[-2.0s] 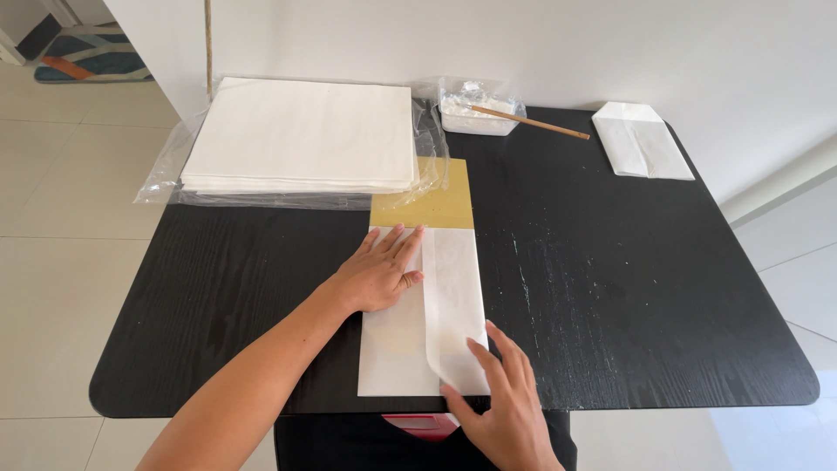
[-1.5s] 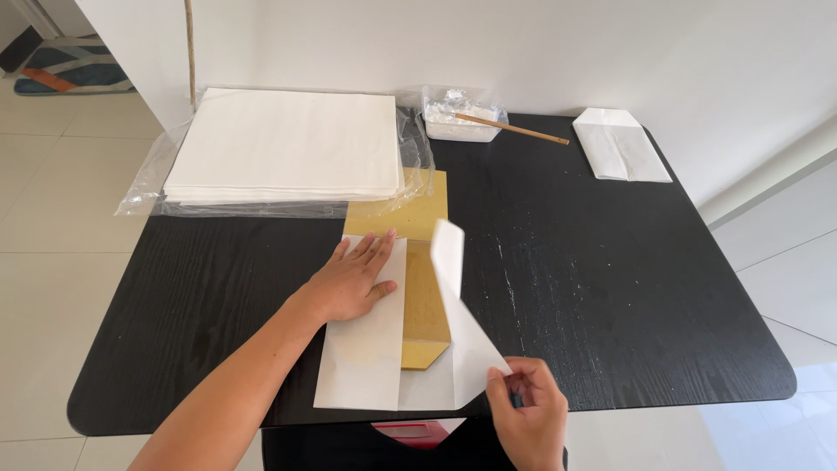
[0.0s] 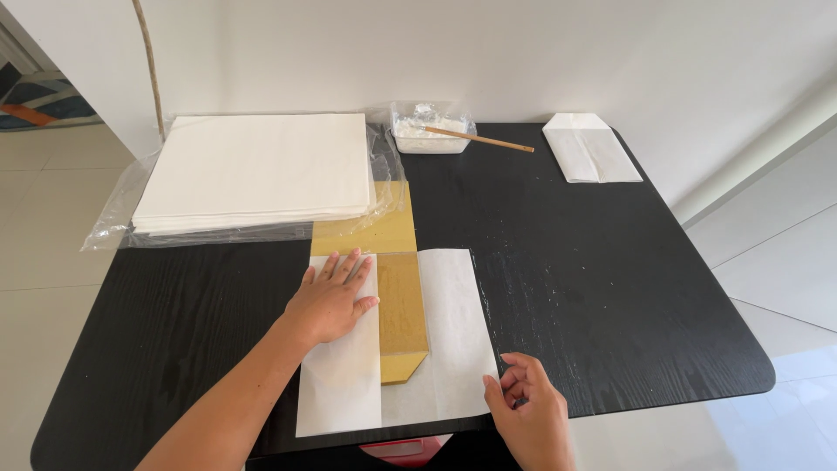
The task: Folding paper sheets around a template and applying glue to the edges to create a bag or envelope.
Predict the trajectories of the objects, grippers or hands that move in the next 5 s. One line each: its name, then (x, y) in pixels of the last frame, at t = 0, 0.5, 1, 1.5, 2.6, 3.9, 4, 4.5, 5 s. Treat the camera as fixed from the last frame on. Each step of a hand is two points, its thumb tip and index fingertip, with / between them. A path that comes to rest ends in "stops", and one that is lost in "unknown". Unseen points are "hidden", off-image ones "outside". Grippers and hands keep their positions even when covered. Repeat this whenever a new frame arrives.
wooden glue brush: (473, 137) (473, 137) (473, 137) (473, 137) (484, 114) (475, 114) (482, 110) (473, 114) (499, 107)
left hand: (373, 296)/(368, 259) (375, 297)/(369, 260) (377, 298)/(371, 261) (377, 297)/(371, 260) (441, 277)/(427, 243) (443, 281)/(429, 245) stops
right hand: (488, 380)/(501, 362) (569, 342)/(587, 331) (557, 350)/(574, 343) (563, 348)/(579, 337) (486, 110)/(482, 112) (478, 114)/(472, 115) (486, 109)/(481, 109) (476, 113)/(471, 114) (509, 100)/(500, 107)

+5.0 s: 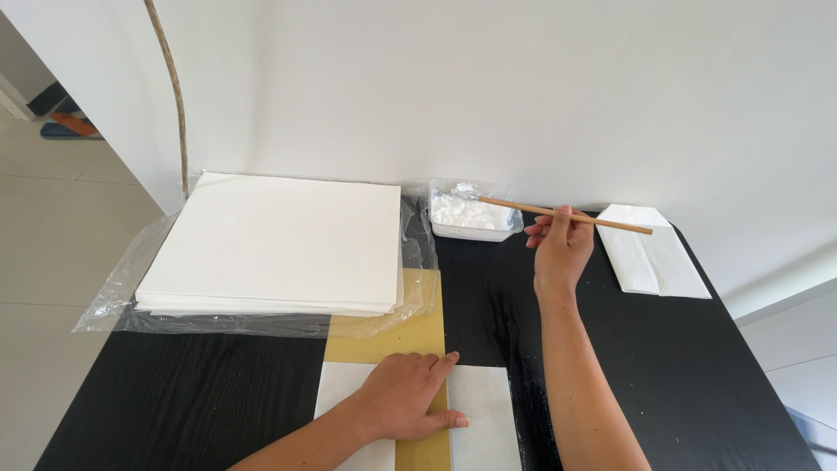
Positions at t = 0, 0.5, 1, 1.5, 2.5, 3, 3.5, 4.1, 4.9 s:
wooden glue brush: (556, 213) (602, 230) (628, 327) (653, 355) (617, 363) (603, 362) (615, 364) (604, 365) (598, 366)
left hand: (469, 421)/(457, 356) (469, 419)/(458, 353) (467, 417)/(450, 362) outside/(485, 418) outside/(486, 403) stops
right hand: (568, 206)/(556, 210) (631, 224)/(613, 230) (673, 304)/(650, 312) (654, 336)/(639, 343) (590, 346)/(586, 342) (568, 348)/(558, 336) (576, 345)/(557, 357) (564, 342)/(551, 363) (559, 341)/(543, 363)

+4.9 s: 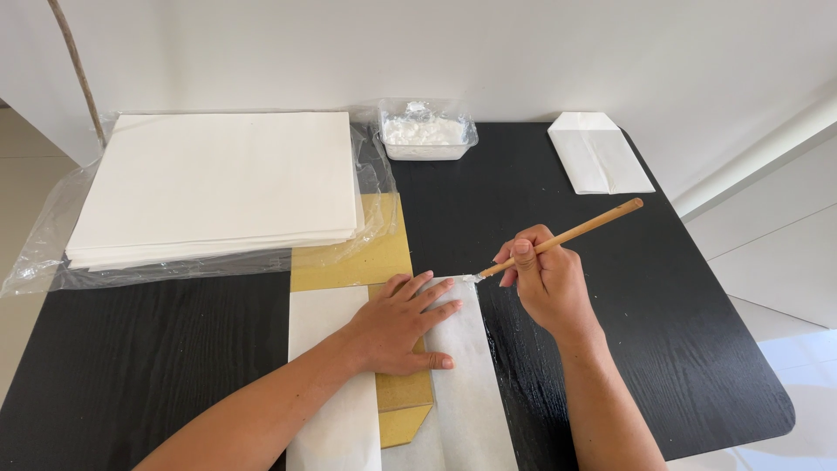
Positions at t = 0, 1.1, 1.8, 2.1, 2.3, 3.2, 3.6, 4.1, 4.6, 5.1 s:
wooden glue brush: (555, 242) (551, 242) (555, 241) (553, 243) (545, 241) (599, 240) (629, 283) (601, 294) (620, 307) (618, 310)
left hand: (457, 365)/(456, 311) (456, 365)/(454, 302) (461, 404)/(465, 342) (460, 399)/(462, 339) (458, 399)/(463, 340) (460, 400)/(465, 340) (459, 419)/(463, 354) stops
right hand: (518, 232)/(506, 257) (519, 240)/(506, 271) (521, 236)/(508, 263) (521, 242)/(509, 271) (512, 241)/(502, 273) (575, 238)/(549, 273) (612, 276)/(574, 294) (578, 286)/(547, 303) (588, 305)/(554, 314) (592, 308)/(554, 319)

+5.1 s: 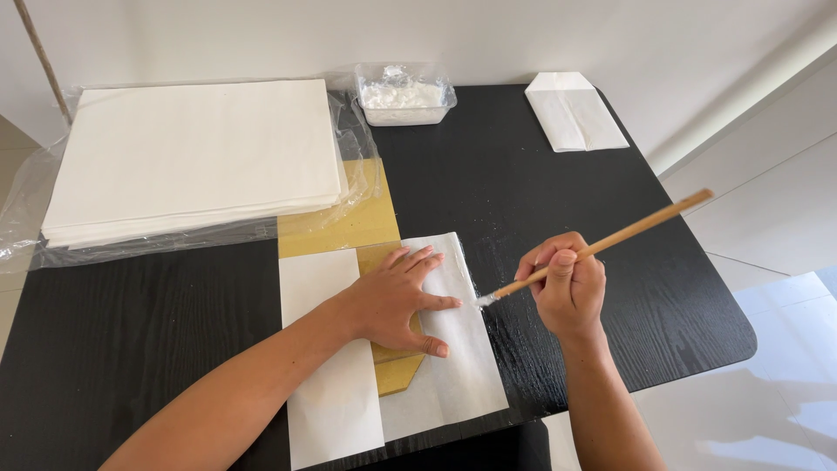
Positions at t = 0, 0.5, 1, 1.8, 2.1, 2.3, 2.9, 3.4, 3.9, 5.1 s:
wooden glue brush: (594, 249) (599, 260) (607, 270) (582, 285) (604, 300) (599, 295) (594, 318) (600, 320) (606, 340) (621, 336)
right hand: (569, 248)/(535, 264) (571, 261)/(539, 274) (574, 271)/(542, 284) (549, 279)/(529, 288) (573, 299)/(544, 308) (563, 294)/(536, 304) (562, 316)/(537, 329) (568, 321)/(543, 337) (578, 339)/(549, 357) (589, 335)/(558, 355)

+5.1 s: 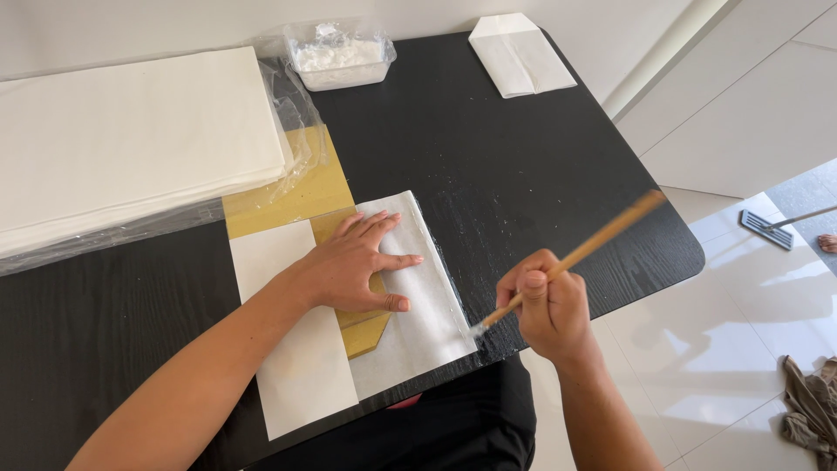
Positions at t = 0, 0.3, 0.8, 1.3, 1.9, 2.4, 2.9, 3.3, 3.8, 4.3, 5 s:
wooden glue brush: (566, 264) (581, 264) (577, 247) (515, 170) (485, 162) (500, 193) (528, 256) (554, 284) (578, 121) (396, 54) (370, 70)
left hand: (415, 313)/(413, 265) (414, 313)/(412, 264) (414, 312)/(414, 263) (413, 321)/(413, 263) (415, 293)/(403, 242) (415, 285)/(403, 240) (411, 271)/(402, 240) (394, 236)/(377, 196) (398, 223)/(369, 189) (398, 224)/(369, 191) (397, 223)/(372, 207)
right hand: (535, 267)/(512, 292) (549, 268)/(524, 294) (542, 251)/(518, 274) (487, 161)/(472, 183) (457, 155)/(447, 177) (473, 190)/(460, 212) (492, 260)/(481, 280) (527, 297)/(517, 318) (548, 105)/(524, 123) (379, 36)/(377, 39) (356, 104)/(382, 83)

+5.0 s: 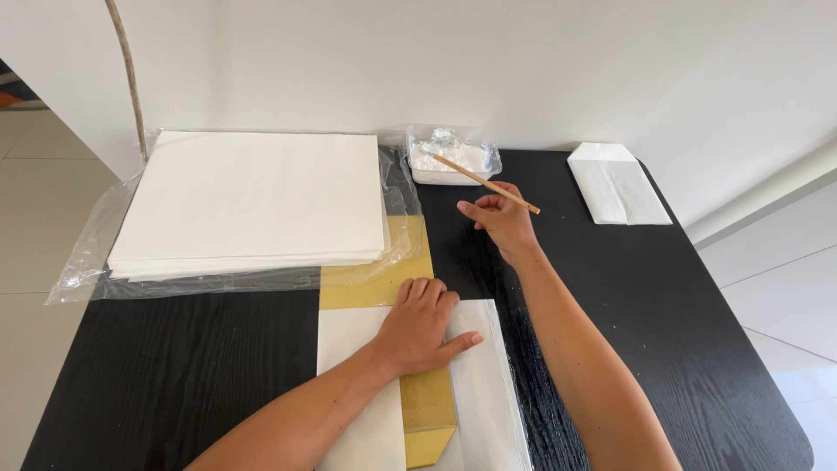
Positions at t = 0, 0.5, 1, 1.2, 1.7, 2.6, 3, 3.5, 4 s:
white paper sheet with folded side flaps: (418, 391) (418, 391) (417, 393) (420, 395) (421, 400) (425, 408) (423, 407) (420, 407) (388, 413)
left hand: (480, 333)/(453, 304) (481, 334)/(454, 302) (470, 309)/(455, 300) (454, 298)/(450, 301) (447, 288)/(446, 296) (440, 306)/(444, 286) (380, 437)/(364, 329) (391, 464)/(368, 335) outside/(365, 334)

